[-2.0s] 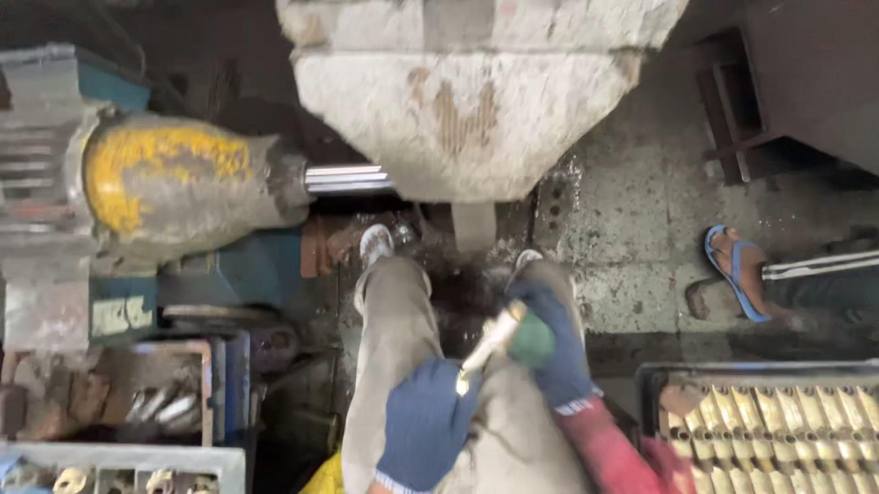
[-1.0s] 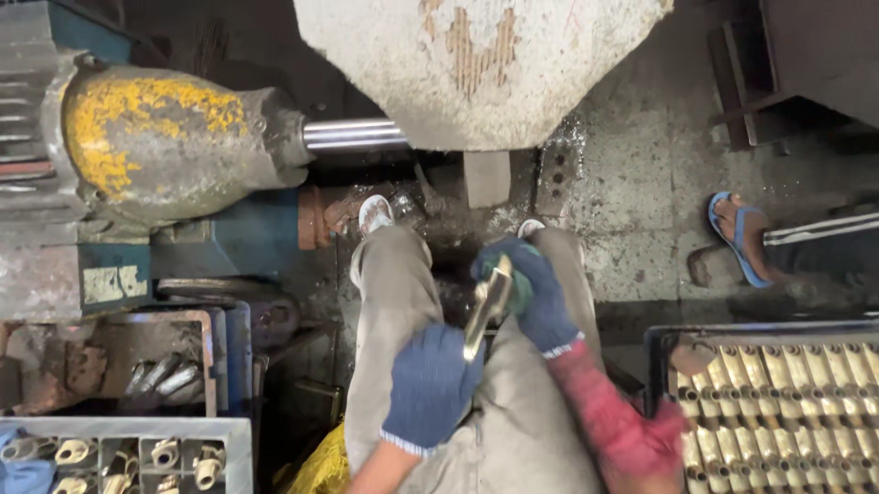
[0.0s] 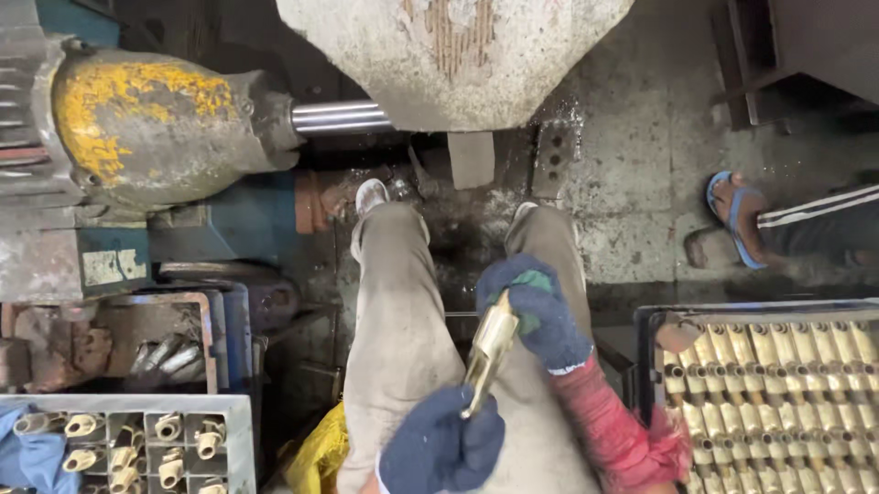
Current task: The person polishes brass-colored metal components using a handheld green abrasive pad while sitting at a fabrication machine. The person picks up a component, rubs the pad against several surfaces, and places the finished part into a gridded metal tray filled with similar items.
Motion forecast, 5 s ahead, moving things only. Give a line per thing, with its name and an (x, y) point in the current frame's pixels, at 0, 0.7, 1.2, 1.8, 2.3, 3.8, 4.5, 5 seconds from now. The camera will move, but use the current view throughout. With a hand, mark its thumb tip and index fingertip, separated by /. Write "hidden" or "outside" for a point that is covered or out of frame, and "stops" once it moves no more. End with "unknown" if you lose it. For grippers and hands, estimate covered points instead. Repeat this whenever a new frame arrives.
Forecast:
brass faucet body: (489, 351) (487, 251) (486, 230) (480, 245) (499, 373) (483, 223) (483, 244) (498, 417)
green abrasive pad: (532, 296) (498, 234) hidden hidden (551, 301) hidden (492, 230) (516, 361)
left hand: (469, 391)/(487, 412) (486, 273)/(503, 265) (480, 231)/(494, 226) (472, 236)/(484, 230) (498, 422)/(519, 404) (478, 223)/(491, 217) (484, 275)/(498, 266) (499, 476)/(516, 449)
right hand: (515, 296)/(499, 283) (508, 200)/(475, 221) (502, 205)/(483, 213) (494, 216)/(475, 213) (578, 274)/(540, 270) (490, 202)/(475, 199) (502, 212)/(478, 218) (536, 327)/(492, 317)

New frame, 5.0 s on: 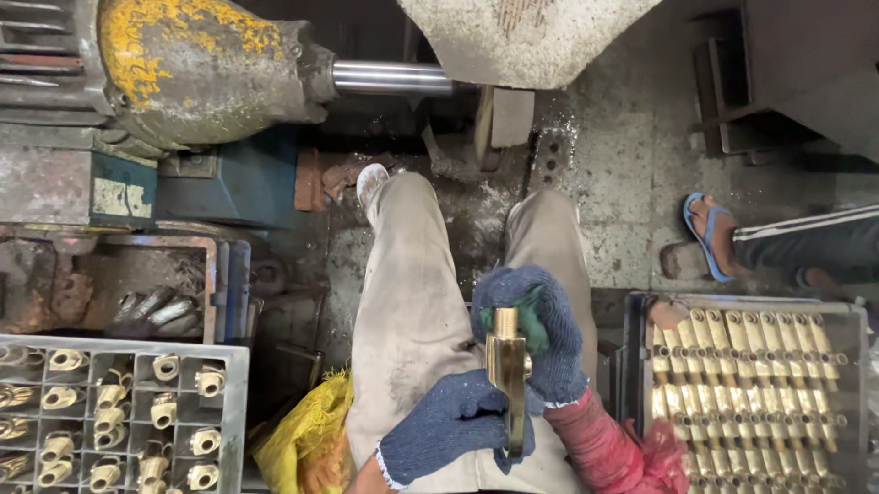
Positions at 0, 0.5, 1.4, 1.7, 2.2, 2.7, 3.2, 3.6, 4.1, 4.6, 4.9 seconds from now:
brass faucet body: (510, 376) (515, 342) (494, 212) (489, 212) (489, 216) (492, 231) (528, 372) (535, 360) (524, 276) (489, 198) (490, 205)
green abrasive pad: (529, 324) (529, 291) hidden hidden hidden (500, 211) (555, 315) (561, 307) (537, 245) (526, 231) (519, 223)
left hand: (510, 432)/(528, 408) (517, 392)/(532, 361) (498, 208)/(508, 201) (495, 211)/(503, 204) (490, 207)/(497, 202) (499, 264)/(511, 254) (516, 426)/(518, 404) (521, 415)/(524, 395) (520, 323)/(534, 307) (490, 193)/(499, 192) (486, 191)/(495, 191)
right hand: (552, 291)/(507, 280) (562, 263)/(518, 250) (499, 199)/(490, 184) (498, 200)/(489, 186) (504, 197)/(491, 186) (523, 204)/(499, 195) (585, 285)/(544, 279) (595, 280)/(560, 272) (568, 227)/(532, 220) (501, 189)/(481, 192) (500, 191)/(484, 185)

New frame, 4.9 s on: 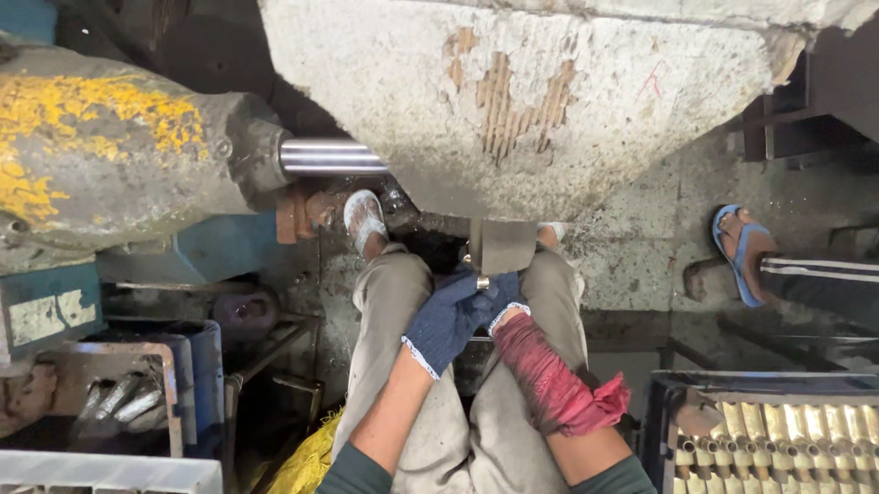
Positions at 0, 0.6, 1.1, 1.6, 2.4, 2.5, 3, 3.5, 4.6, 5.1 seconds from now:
brass faucet body: (481, 279) (485, 336) outside outside outside outside outside outside outside outside
green abrasive pad: (511, 324) (499, 299) (541, 452) (560, 486) (585, 493) outside outside outside outside outside
left hand: (475, 280)/(484, 279) (484, 387)/(500, 372) outside outside outside outside outside outside outside outside
right hand: (494, 248)/(475, 243) (513, 287)/(485, 278) (580, 425)/(537, 405) (590, 469)/(555, 439) outside/(561, 463) outside/(562, 468) outside/(566, 485) outside outside/(524, 446) outside/(528, 489)

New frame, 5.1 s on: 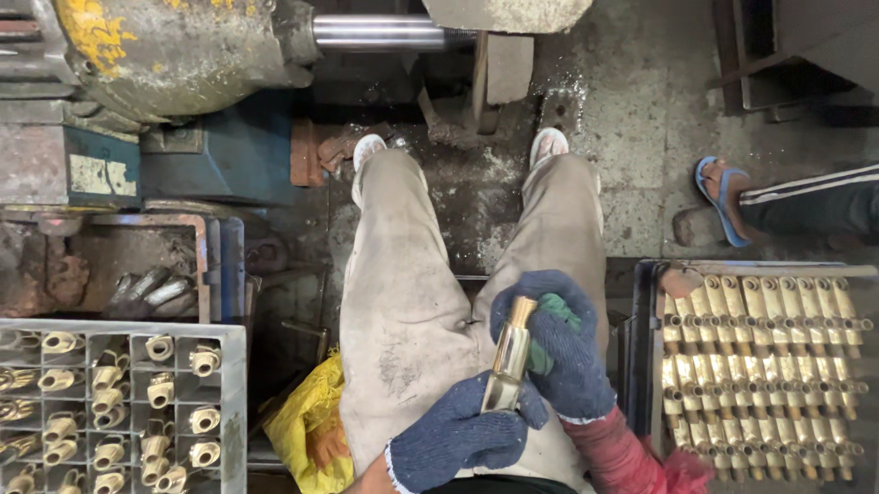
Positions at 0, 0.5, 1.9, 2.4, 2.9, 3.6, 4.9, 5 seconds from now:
brass faucet body: (510, 361) (486, 377) (530, 361) (543, 374) (531, 357) (535, 364) (551, 372) (550, 372)
green abrasive pad: (548, 329) (539, 350) (562, 353) (597, 340) (587, 333) (583, 325) (596, 301) (597, 303)
left hand: (519, 431)/(535, 418) (464, 446)/(502, 444) (545, 417)/(540, 444) (539, 435)/(513, 422) (530, 417)/(513, 405) (548, 440)/(542, 447) (543, 425)/(512, 422) (542, 433)/(510, 419)
right hand: (536, 318)/(523, 288) (578, 306)/(506, 292) (562, 338)/(521, 312) (608, 335)/(560, 286) (541, 373)/(544, 285) (573, 339)/(533, 285) (593, 309)/(561, 286) (591, 310)/(562, 283)

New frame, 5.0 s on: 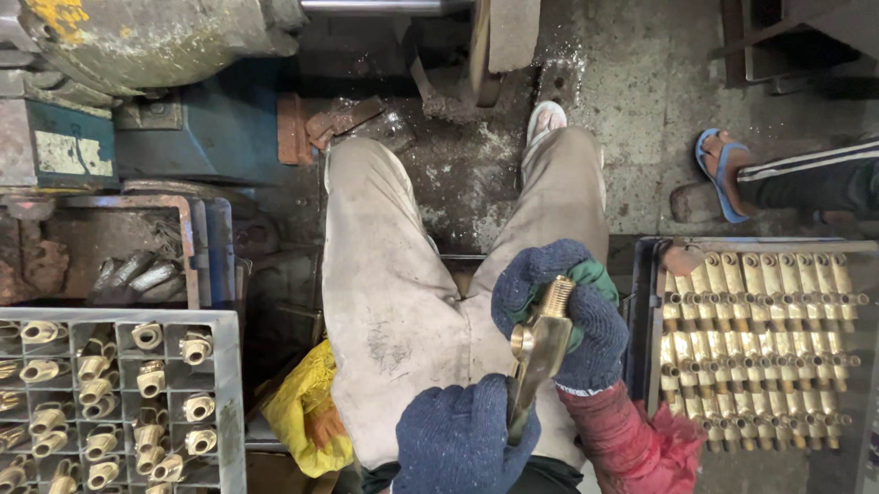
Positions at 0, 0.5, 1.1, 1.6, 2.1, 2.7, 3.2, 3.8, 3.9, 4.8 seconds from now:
brass faucet body: (540, 355) (504, 295) (465, 141) (459, 144) (462, 142) (469, 313) (481, 325) (456, 137) (454, 143) (446, 274)
green abrasive pad: (591, 284) (537, 273) (486, 139) hidden hidden (514, 259) (531, 265) (477, 143) (477, 148) (484, 230)
left hand: (530, 417)/(497, 403) (497, 337)/(474, 320) (466, 158)/(473, 126) (475, 129)/(463, 150) (474, 139)/(466, 146) (476, 347)/(444, 363) (481, 363)/(449, 373) (456, 162)/(462, 136) (458, 169)/(463, 141) (461, 329)/(459, 315)
right hand: (585, 292)/(556, 263) (554, 232)/(526, 219) (505, 105)/(483, 104) (471, 126)/(473, 105) (475, 139)/(477, 121) (504, 241)/(487, 219) (523, 253)/(494, 232) (471, 136)/(482, 105) (463, 140)/(469, 110) (465, 226)/(459, 202)

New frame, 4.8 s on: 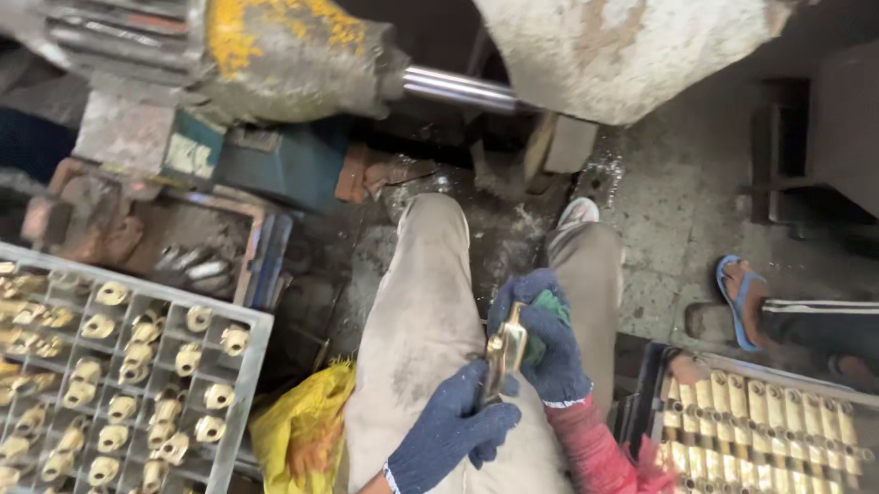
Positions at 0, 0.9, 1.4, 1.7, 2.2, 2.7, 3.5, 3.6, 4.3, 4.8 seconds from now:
brass faucet body: (503, 353) (518, 407) (540, 419) (524, 423) (513, 412) (511, 407) (541, 401) (540, 397) (519, 248) (526, 214)
green abrasive pad: (544, 321) (575, 367) (601, 376) (594, 378) (586, 375) (575, 432) (617, 435) (615, 429) (556, 290) (552, 250)
left hand: (510, 408)/(507, 393) (533, 465)/(509, 431) outside/(512, 414) (507, 490)/(497, 419) (489, 477)/(478, 407) (468, 435)/(472, 382) (506, 426)/(503, 370) (507, 422)/(501, 367) (505, 252)/(505, 230) (514, 200)/(511, 197)
right hand: (529, 314)/(525, 292) (552, 370)/(539, 339) (594, 380)/(584, 351) (580, 386)/(574, 359) (572, 381)/(565, 359) (595, 421)/(582, 384) (645, 411)/(616, 373) (644, 408)/(613, 364) (576, 271)/(565, 257) (572, 224)/(554, 228)

